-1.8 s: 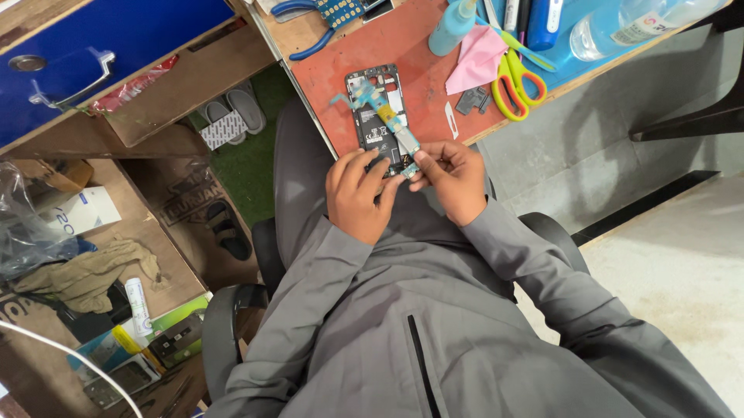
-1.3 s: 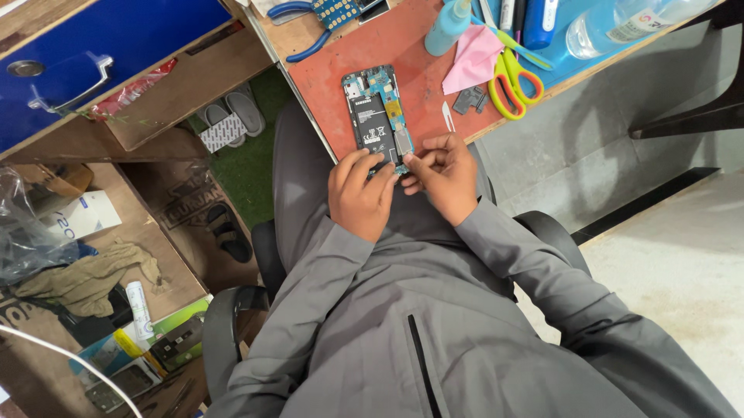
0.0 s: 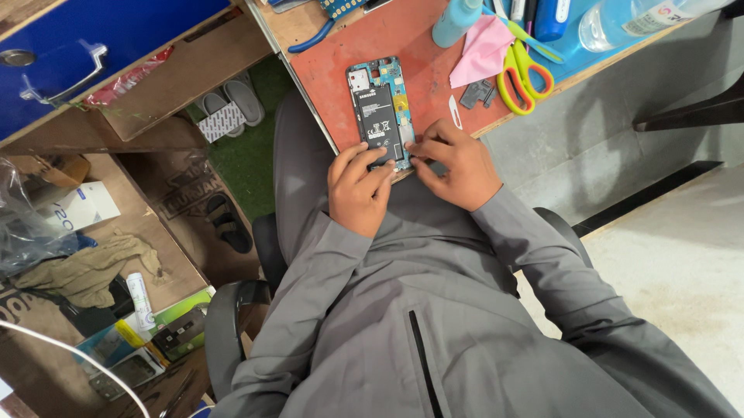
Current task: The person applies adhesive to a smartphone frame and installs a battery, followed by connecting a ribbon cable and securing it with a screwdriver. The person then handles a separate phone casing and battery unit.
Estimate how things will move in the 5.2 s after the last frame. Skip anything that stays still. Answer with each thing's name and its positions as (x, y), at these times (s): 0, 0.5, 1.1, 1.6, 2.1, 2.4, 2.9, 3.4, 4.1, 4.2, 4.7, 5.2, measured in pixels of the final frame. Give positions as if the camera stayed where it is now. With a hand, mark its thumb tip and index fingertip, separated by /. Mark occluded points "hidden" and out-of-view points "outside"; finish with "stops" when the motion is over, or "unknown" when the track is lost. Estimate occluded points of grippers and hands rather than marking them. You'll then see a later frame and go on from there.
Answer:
blue phone circuit board: (401, 106) (402, 105) (384, 75) (400, 103) (399, 103) (401, 103) (395, 102) (400, 101) (399, 104) (399, 105) (399, 104) (398, 113)
left hand: (388, 174)/(392, 165) (391, 179)/(391, 167) (392, 182)/(392, 172) (392, 182)/(395, 170) (393, 179)/(394, 171) (393, 181)/(397, 160) (394, 177)/(401, 153) (394, 175)/(400, 151) (401, 168)/(397, 143) (400, 168)/(398, 143) (393, 167)/(379, 106) (388, 170)/(365, 77)
right hand: (417, 163)/(412, 149) (418, 168)/(416, 156) (399, 117)/(384, 84) (409, 94)/(389, 68) (392, 80)/(386, 54) (392, 72)/(388, 52) (390, 69)/(383, 57) (390, 77)/(385, 55) (383, 81)/(389, 65) (383, 80)/(389, 64) (402, 129)/(378, 67) (410, 121)/(387, 70)

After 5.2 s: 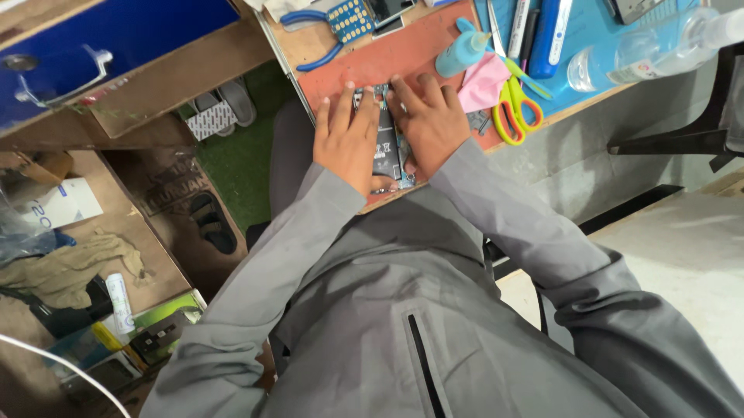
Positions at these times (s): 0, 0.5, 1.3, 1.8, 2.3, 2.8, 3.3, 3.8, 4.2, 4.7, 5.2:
blue phone circuit board: (402, 136) (405, 135) (406, 129) (407, 121) stops
left hand: (389, 189)/(373, 101) (379, 196)/(374, 107) (389, 182)/(379, 97) (392, 184)/(378, 97) (391, 183)/(375, 101) (386, 180)/(374, 98) (388, 178)/(375, 91) (383, 176)/(383, 94) (384, 172)/(380, 90) (385, 176)/(385, 96) (387, 177)/(385, 97)
right hand: (413, 144)/(394, 96) (418, 179)/(394, 95) (411, 169)/(395, 96) (397, 133)/(405, 99) (391, 79)/(398, 100) (407, 79)/(411, 95) (396, 119)/(393, 102) (397, 125)/(392, 108) (411, 121)/(403, 100) (511, 106)/(526, 96) (528, 43)/(537, 40)

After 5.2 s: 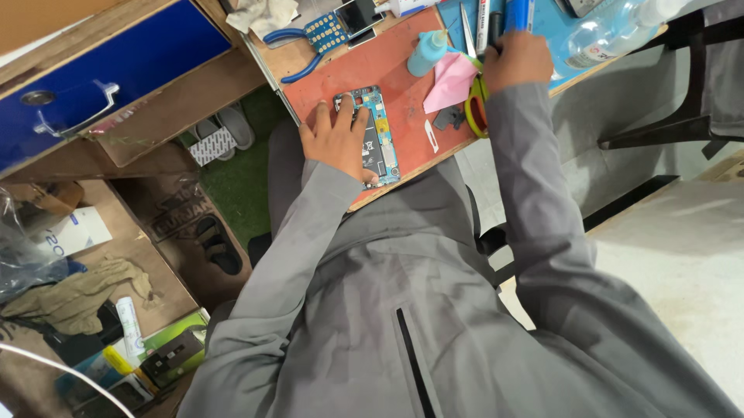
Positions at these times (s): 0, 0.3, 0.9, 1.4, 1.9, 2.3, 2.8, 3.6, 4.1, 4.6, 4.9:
black and pink screwdriver: (495, 34) (492, 27) (379, 114) (378, 108) (377, 101) (382, 100) (387, 98) (367, 127) (398, 102) (393, 100) (390, 99)
right hand: (492, 50)/(499, 48) (495, 37)/(507, 36) (396, 128)/(390, 100) (399, 139)/(379, 107) (390, 96)/(389, 84) (390, 93)/(390, 83) (392, 89)/(396, 81) (364, 116)/(363, 104) (401, 91)/(405, 85) stops

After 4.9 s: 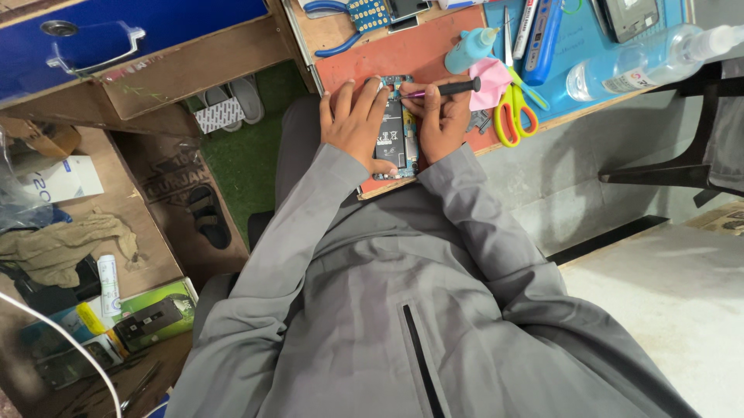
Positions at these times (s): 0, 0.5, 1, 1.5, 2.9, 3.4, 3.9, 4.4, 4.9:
black and pink screwdriver: (443, 89) (425, 98) (460, 91) (473, 92) (435, 125) (429, 142) (429, 139) (459, 138) (466, 124)
left hand: (391, 175)/(384, 88) (390, 174)/(381, 89) (396, 178)/(389, 90) (394, 182)/(389, 87) (390, 183)/(381, 92) (390, 182)/(382, 91) (389, 181)/(382, 90) (391, 183)/(384, 92) (392, 182)/(374, 115)
right hand: (432, 87)/(436, 82) (409, 96)/(401, 93) (450, 87)/(452, 84) (461, 94)/(461, 84) (424, 177)/(426, 139) (428, 174)/(412, 132) (431, 175)/(410, 132) (459, 170)/(443, 142) (475, 159)/(458, 125)

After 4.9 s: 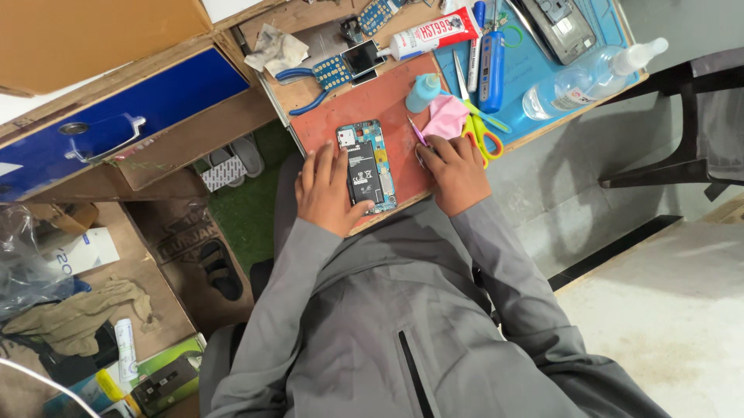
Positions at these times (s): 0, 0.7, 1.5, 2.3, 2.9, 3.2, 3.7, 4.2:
opened smartphone with black battery: (366, 167) (366, 167) (366, 167) (356, 158) (353, 149) (355, 148) (359, 137) (331, 84)
blue phone circuit board: (380, 157) (380, 157) (380, 157) (372, 152) (369, 148) (371, 149) (374, 146) (346, 101)
black and pink screwdriver: (425, 146) (421, 156) (414, 135) (416, 144) (408, 151) (393, 167) (392, 174) (397, 172)
left hand: (370, 209)/(342, 151) (391, 220)/(370, 169) (381, 215)/(378, 171) (344, 204)/(360, 169) (362, 195)/(311, 166) (359, 195)/(317, 163) (345, 183)/(318, 138) (306, 129)/(294, 66)
right hand: (441, 176)/(418, 148) (422, 166)/(424, 148) (415, 144)/(417, 132) (419, 164)/(424, 145) (417, 165)/(421, 152) (401, 181)/(403, 167) (404, 187)/(407, 174) (407, 187)/(412, 174)

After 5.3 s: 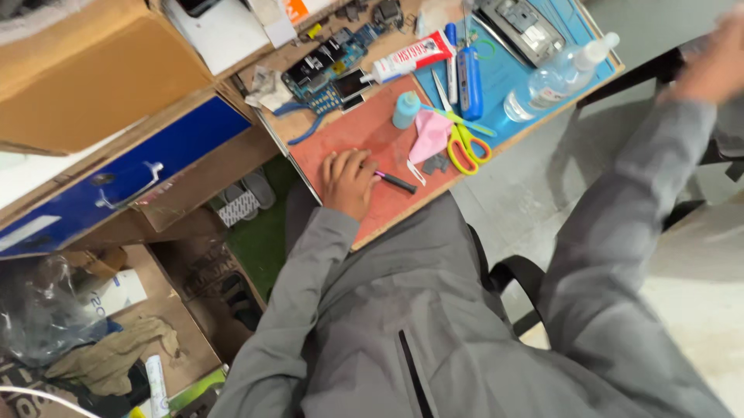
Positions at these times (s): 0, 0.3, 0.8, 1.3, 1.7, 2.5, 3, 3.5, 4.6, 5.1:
black and pink screwdriver: (387, 179) (383, 171) (384, 170) (385, 169) (385, 168) (384, 169) (352, 163) (349, 162) (335, 160) (339, 122)
gray phone casing with orange ribbon cables: (523, 26) (523, 26) outside outside outside outside hidden (389, 187) (370, 173) (373, 176)
left hand: (379, 180)/(376, 166) (375, 174)/(370, 164) (375, 172)/(371, 162) (375, 172)/(371, 162) (375, 171)/(370, 162) (374, 171)/(369, 163) (336, 165)/(336, 165) (343, 167)/(333, 164) (332, 165)/(325, 161) (332, 139)/(324, 136)
right hand: outside (536, 57)/(562, 15) (561, 18)/(555, 9) outside outside outside (707, 24)/(588, 32) (506, 142)/(445, 154) (409, 209)/(411, 183) (406, 209)/(411, 185)

